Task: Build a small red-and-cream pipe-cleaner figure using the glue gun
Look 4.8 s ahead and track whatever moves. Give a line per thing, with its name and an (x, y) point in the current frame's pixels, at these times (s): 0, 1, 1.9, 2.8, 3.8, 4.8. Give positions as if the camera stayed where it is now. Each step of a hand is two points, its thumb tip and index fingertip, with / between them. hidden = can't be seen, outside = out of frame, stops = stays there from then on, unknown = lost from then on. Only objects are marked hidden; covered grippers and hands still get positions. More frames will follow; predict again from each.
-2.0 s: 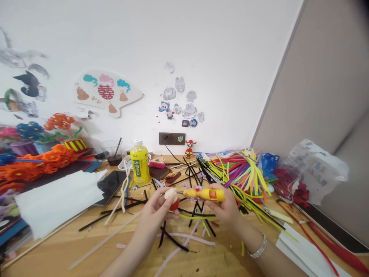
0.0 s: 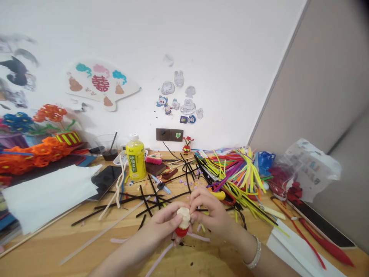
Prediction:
red-and-cream pipe-cleaner figure: (183, 221) (182, 220) (184, 216) (182, 213) stops
left hand: (184, 216)/(191, 213) (184, 215)/(190, 207) (188, 213)/(190, 219) (192, 217)/(191, 218) (191, 217)/(190, 222) (191, 216)/(195, 214)

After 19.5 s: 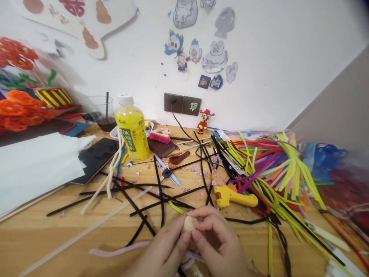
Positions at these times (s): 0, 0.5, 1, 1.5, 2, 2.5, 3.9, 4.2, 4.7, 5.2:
red-and-cream pipe-cleaner figure: (189, 225) (189, 225) (189, 225) (189, 225) (188, 225) (188, 225) (189, 226) (190, 228) (189, 230) (188, 234)
left hand: (197, 232)/(205, 215) (195, 230)/(203, 217) (198, 232)/(207, 217) (198, 235)/(206, 220) (196, 232)/(208, 221) (193, 229)/(205, 220) (196, 234)/(203, 219) (201, 237)/(209, 231) (201, 235)/(205, 233) (203, 242)/(201, 250)

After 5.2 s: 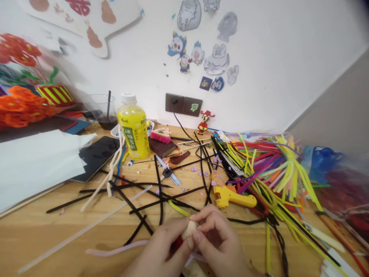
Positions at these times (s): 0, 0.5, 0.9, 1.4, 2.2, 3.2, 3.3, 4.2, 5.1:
red-and-cream pipe-cleaner figure: (188, 232) (194, 244) (187, 234) (184, 235) (188, 234) (190, 219) (189, 218) (189, 218) (191, 223)
left hand: (203, 240)/(200, 249) (203, 254)/(205, 256) (200, 238)/(201, 244) (196, 239)/(198, 244) (194, 231)/(195, 239) (193, 225)/(194, 210) (191, 224)/(193, 211) (194, 227)/(191, 213) (180, 235)/(192, 224)
right hand: (198, 233)/(199, 239) (204, 216)/(199, 230) (202, 226)/(192, 223) (197, 239)/(185, 225) (194, 235)/(183, 223) (198, 225)/(194, 214) (197, 225)/(193, 213) (198, 228)/(192, 212) (199, 236)/(198, 217)

